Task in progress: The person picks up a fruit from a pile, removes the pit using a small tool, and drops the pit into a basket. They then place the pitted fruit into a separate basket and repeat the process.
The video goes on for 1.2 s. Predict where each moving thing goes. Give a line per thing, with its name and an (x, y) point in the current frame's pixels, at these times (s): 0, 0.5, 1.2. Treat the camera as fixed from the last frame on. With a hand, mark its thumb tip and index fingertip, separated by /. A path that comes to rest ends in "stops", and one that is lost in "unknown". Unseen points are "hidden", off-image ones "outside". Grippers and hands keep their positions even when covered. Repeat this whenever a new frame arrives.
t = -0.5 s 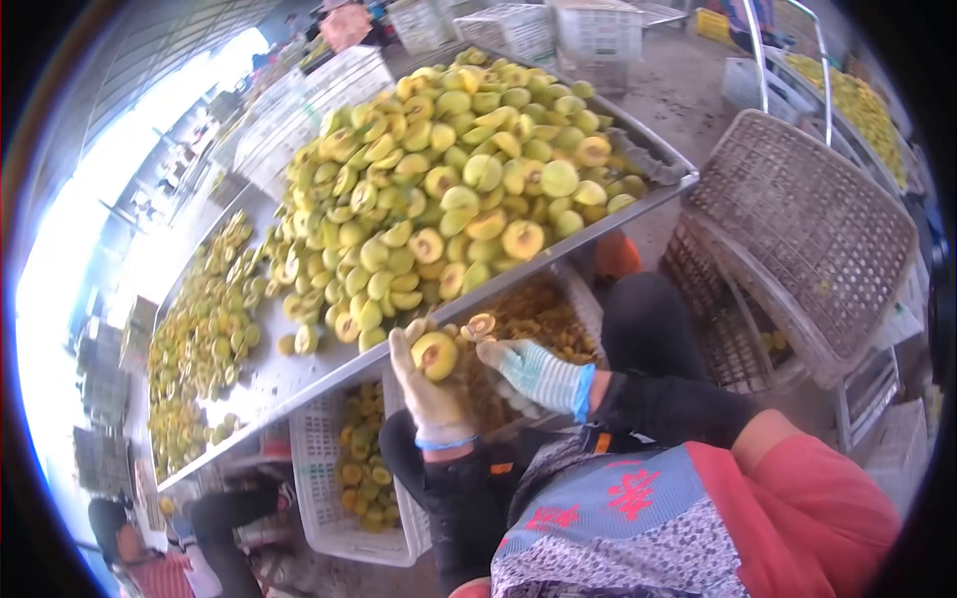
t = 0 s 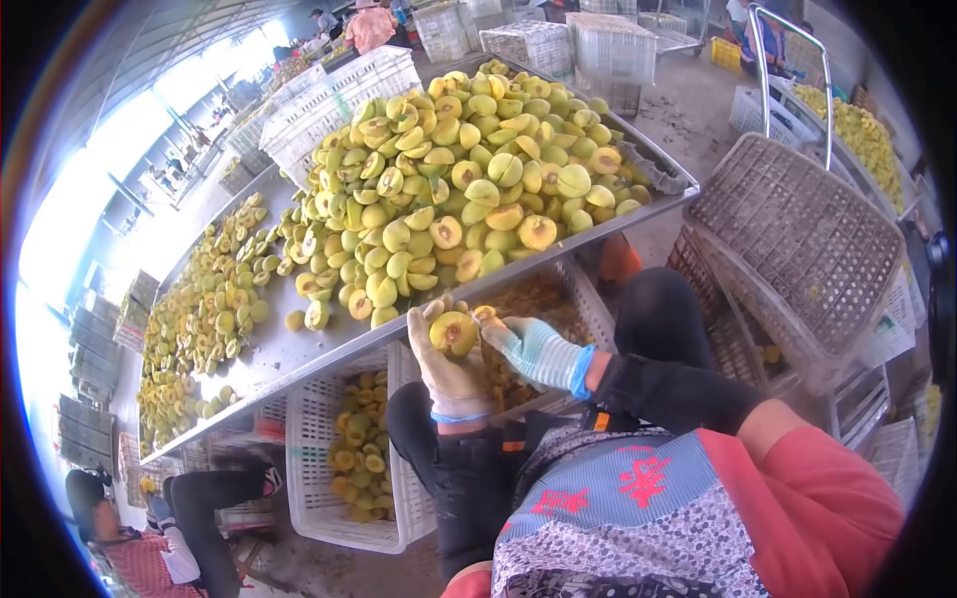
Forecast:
yellow-green peach half: (453, 333) (466, 323) (470, 317)
small metal pitting tool: (480, 321) (498, 322) (493, 298)
left hand: (420, 315)/(438, 307) (440, 299)/(453, 301) (443, 289)/(462, 293)
right hand: (486, 330)/(495, 340) (499, 301)/(505, 337) (500, 297)/(508, 334)

